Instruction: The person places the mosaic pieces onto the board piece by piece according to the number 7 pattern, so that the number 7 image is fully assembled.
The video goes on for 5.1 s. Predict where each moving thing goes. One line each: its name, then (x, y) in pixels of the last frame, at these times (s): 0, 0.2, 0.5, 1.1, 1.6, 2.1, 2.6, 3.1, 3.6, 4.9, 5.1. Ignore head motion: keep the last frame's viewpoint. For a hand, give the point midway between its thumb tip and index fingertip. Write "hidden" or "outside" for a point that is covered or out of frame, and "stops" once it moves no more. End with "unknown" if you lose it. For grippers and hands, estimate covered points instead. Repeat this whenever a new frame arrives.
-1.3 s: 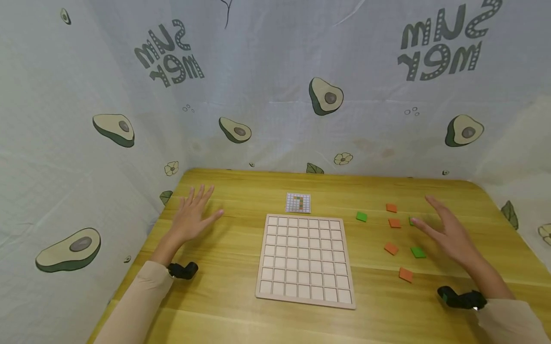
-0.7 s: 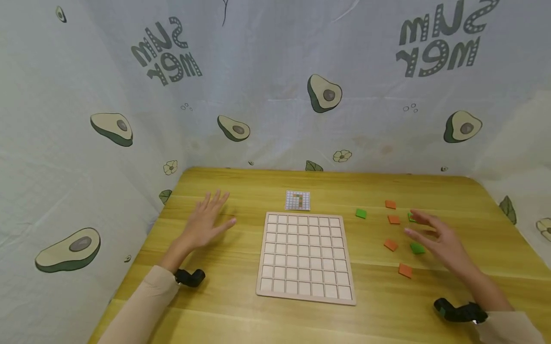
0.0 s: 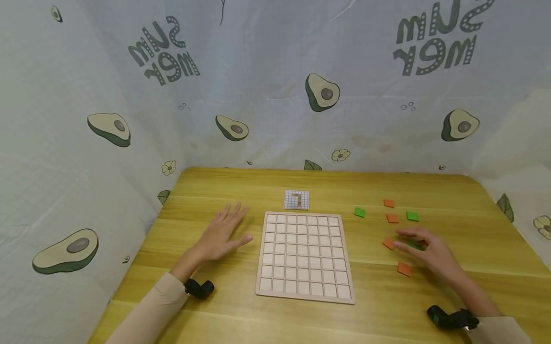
orange square mosaic tile: (389, 244) (389, 244) (389, 244) (389, 244) (389, 243) (389, 236) (380, 226) (363, 220) (341, 215) (296, 224) (293, 226)
right hand: (409, 240) (407, 242) (404, 245) (403, 247) (404, 246) (404, 238) (394, 229) (377, 222) (354, 217) (308, 226) (306, 227)

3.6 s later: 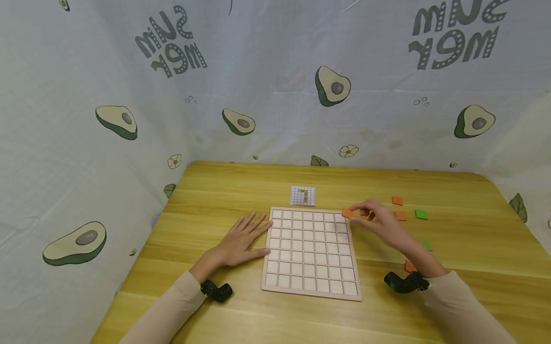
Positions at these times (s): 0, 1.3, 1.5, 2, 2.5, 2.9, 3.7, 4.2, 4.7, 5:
orange square mosaic tile: (349, 213) (302, 221) (300, 222) stops
right hand: (362, 216) (314, 223) (313, 224) (310, 226) (310, 226) (311, 225) (347, 203) (370, 200) (379, 205) (379, 207)

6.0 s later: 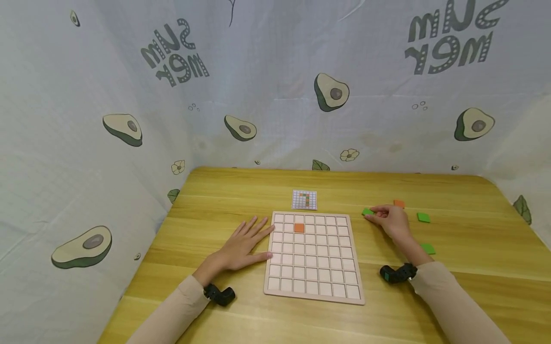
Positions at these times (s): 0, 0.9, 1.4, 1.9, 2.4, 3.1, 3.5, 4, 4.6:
green square mosaic tile: (368, 212) (357, 211) (337, 215) (322, 220) (312, 225) stops
right hand: (380, 214) (370, 213) (350, 218) (334, 223) (324, 227) (321, 231) (321, 231) (327, 226) (351, 229)

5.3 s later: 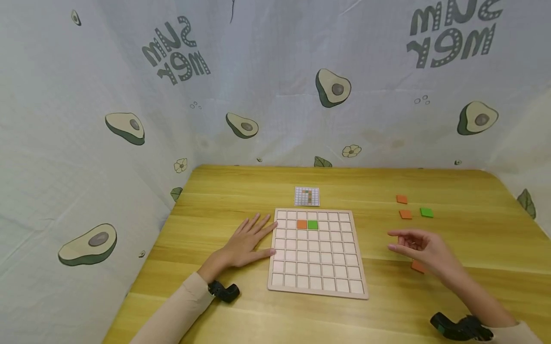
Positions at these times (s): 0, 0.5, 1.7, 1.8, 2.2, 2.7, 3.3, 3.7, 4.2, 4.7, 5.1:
orange square mosaic tile: (418, 267) (418, 267) (419, 265) (418, 265) (418, 265) (416, 262) (392, 242) (377, 232) (357, 226) (340, 223) (331, 223)
right hand: (403, 241) (426, 251) (435, 269) (435, 270) (434, 271) (432, 265) (407, 245) (392, 235) (370, 229) (353, 225) (343, 225)

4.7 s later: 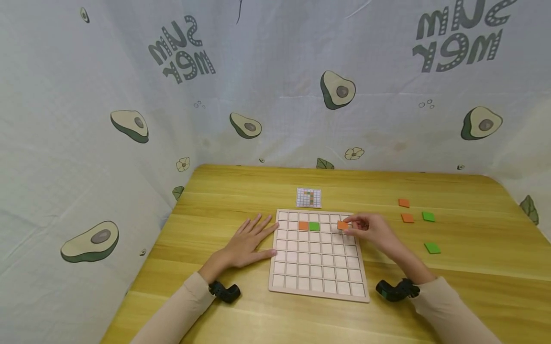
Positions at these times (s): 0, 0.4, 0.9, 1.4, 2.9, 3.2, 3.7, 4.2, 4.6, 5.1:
orange square mosaic tile: (343, 226) (334, 225) (327, 226) stops
right hand: (355, 228) (346, 227) (340, 228) (338, 228) (363, 223) (384, 225) (418, 233) (439, 239) (445, 248) (445, 251)

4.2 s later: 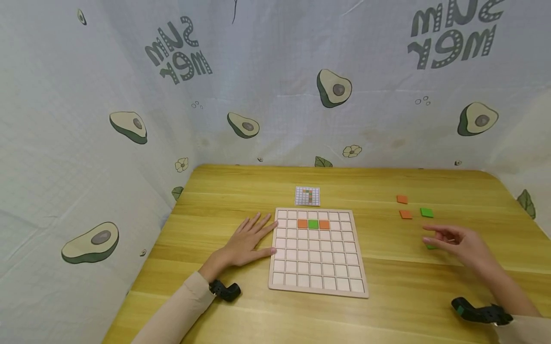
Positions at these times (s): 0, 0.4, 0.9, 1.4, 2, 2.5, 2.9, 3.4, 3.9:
green square mosaic tile: (430, 246) (430, 246) (431, 243) (430, 245) (430, 245) (427, 238) (411, 234) (387, 230) (367, 229)
right hand: (436, 235) (443, 243) (443, 246) (444, 247) (444, 249) (442, 242) (426, 238) (401, 234) (381, 232)

